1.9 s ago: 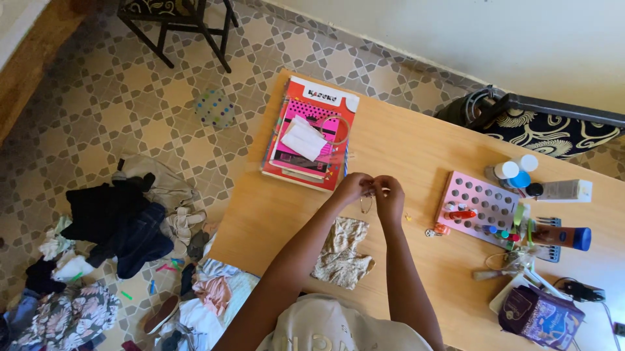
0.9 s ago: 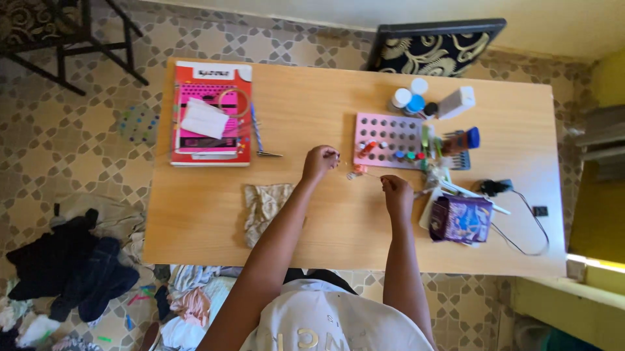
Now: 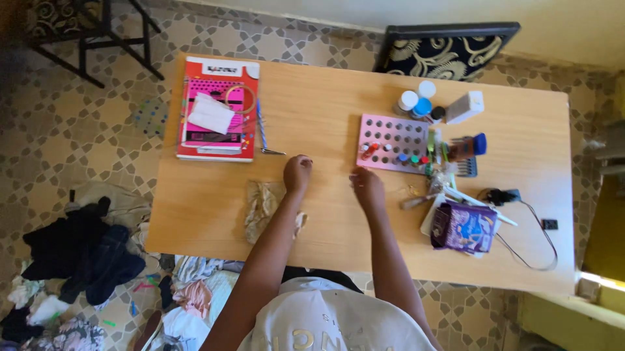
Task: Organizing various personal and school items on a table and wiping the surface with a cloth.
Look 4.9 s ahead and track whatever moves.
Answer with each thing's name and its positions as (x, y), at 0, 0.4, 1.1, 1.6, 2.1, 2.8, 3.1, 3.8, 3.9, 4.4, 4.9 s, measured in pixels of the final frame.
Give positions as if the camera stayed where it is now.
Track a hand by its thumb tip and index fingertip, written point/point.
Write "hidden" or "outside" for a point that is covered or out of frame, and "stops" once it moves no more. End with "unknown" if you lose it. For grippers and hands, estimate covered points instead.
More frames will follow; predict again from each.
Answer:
metal nail clipper: (273, 152) (272, 155) (294, 159) (355, 174) (380, 176) stops
blue striped pen: (262, 124) (262, 124) (262, 124) (262, 124) (262, 124) (262, 124) (262, 124) (290, 138) (303, 146) (369, 188) (389, 188)
left hand: (310, 161)/(310, 161) (264, 152)/(264, 152) (296, 161)/(294, 153) (346, 177)/(345, 167) (350, 181)/(352, 173) (288, 161)/(281, 150) (263, 152)/(261, 142) (282, 152)/(283, 145) (295, 158)/(295, 150) (344, 175)/(343, 162) (345, 178)/(346, 166)
right hand: (353, 176)/(353, 174) (285, 164)/(283, 158) (300, 164)/(302, 159) (359, 182)/(361, 180) (382, 180)/(384, 177) (311, 166)/(314, 164) (273, 151)/(276, 147) (294, 164)/(301, 167) (305, 172)/(312, 175) (363, 212)/(366, 214) (376, 202)/(382, 208)

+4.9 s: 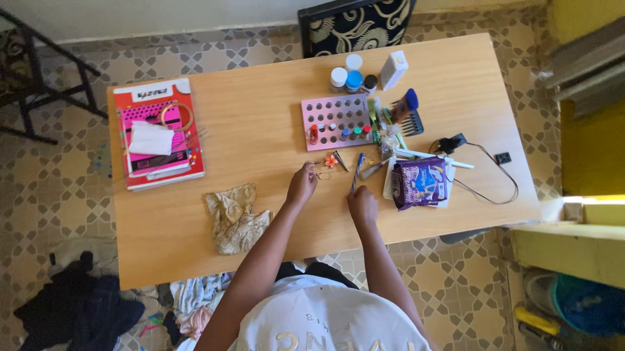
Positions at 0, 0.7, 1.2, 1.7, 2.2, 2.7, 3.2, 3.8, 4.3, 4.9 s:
stack of red and pink exercise books: (159, 134) (159, 134) (162, 140) (170, 138) (184, 140) (222, 140) (218, 141) (206, 164) (195, 168) (241, 160)
blue A4 exercise books: hidden hidden hidden (62, 139) (62, 139) (62, 139) (108, 140) (101, 170) (76, 166) (53, 152)
thin tape roll: (177, 117) (177, 117) (177, 117) (182, 123) (200, 127) (242, 128) (233, 128) (222, 147) (210, 150) (264, 144)
left hand: (316, 175)/(314, 164) (228, 172)/(223, 166) (145, 168)/(134, 162) (176, 161)/(163, 156) (197, 169)/(182, 159) (191, 161)/(172, 147) (188, 159)/(187, 153) (178, 195)/(183, 184) (160, 198)/(165, 185) (122, 201)/(130, 182)
right hand: (350, 191)/(357, 195) (262, 192)/(264, 185) (225, 164)/(232, 156) (228, 158)/(233, 155) (250, 169)/(255, 161) (278, 162)/(283, 160) (260, 154)/(271, 160) (254, 175)/(265, 178) (245, 188)/(247, 182) (278, 183)/(280, 175)

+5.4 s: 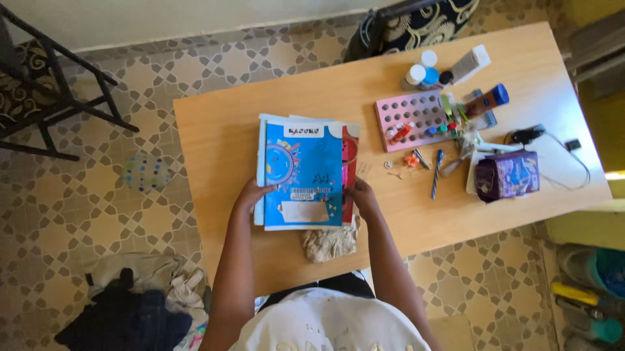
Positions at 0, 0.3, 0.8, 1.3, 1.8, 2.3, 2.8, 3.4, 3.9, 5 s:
stack of red and pink exercise books: (349, 170) (350, 167) (359, 166) (505, 147) (576, 145) (575, 119) outside (557, 75) (510, 88) (564, 80)
blue A4 exercise books: (302, 174) (305, 168) (314, 168) (460, 145) (563, 147) (561, 132) (623, 101) (535, 80) (501, 85) (514, 85)
thin tape roll: (350, 148) (352, 145) (361, 141) (514, 121) (580, 115) (574, 82) outside (548, 47) (508, 63) (512, 85)
left hand: (278, 184)/(276, 174) (280, 179)/(274, 168) (282, 190)/(278, 174) (377, 174)/(369, 154) (447, 171)/(438, 152) (444, 168)/(432, 152) (527, 132)/(511, 116) (480, 103)/(471, 94) (459, 102)/(442, 91) (475, 112)/(471, 90)
right hand: (345, 186)/(341, 179) (342, 183)/(346, 172) (354, 187)/(358, 168) (483, 180)/(493, 156) (557, 173)/(559, 150) (563, 146)/(565, 118) outside (549, 86)/(541, 73) (522, 96)/(515, 86) (511, 87)/(517, 77)

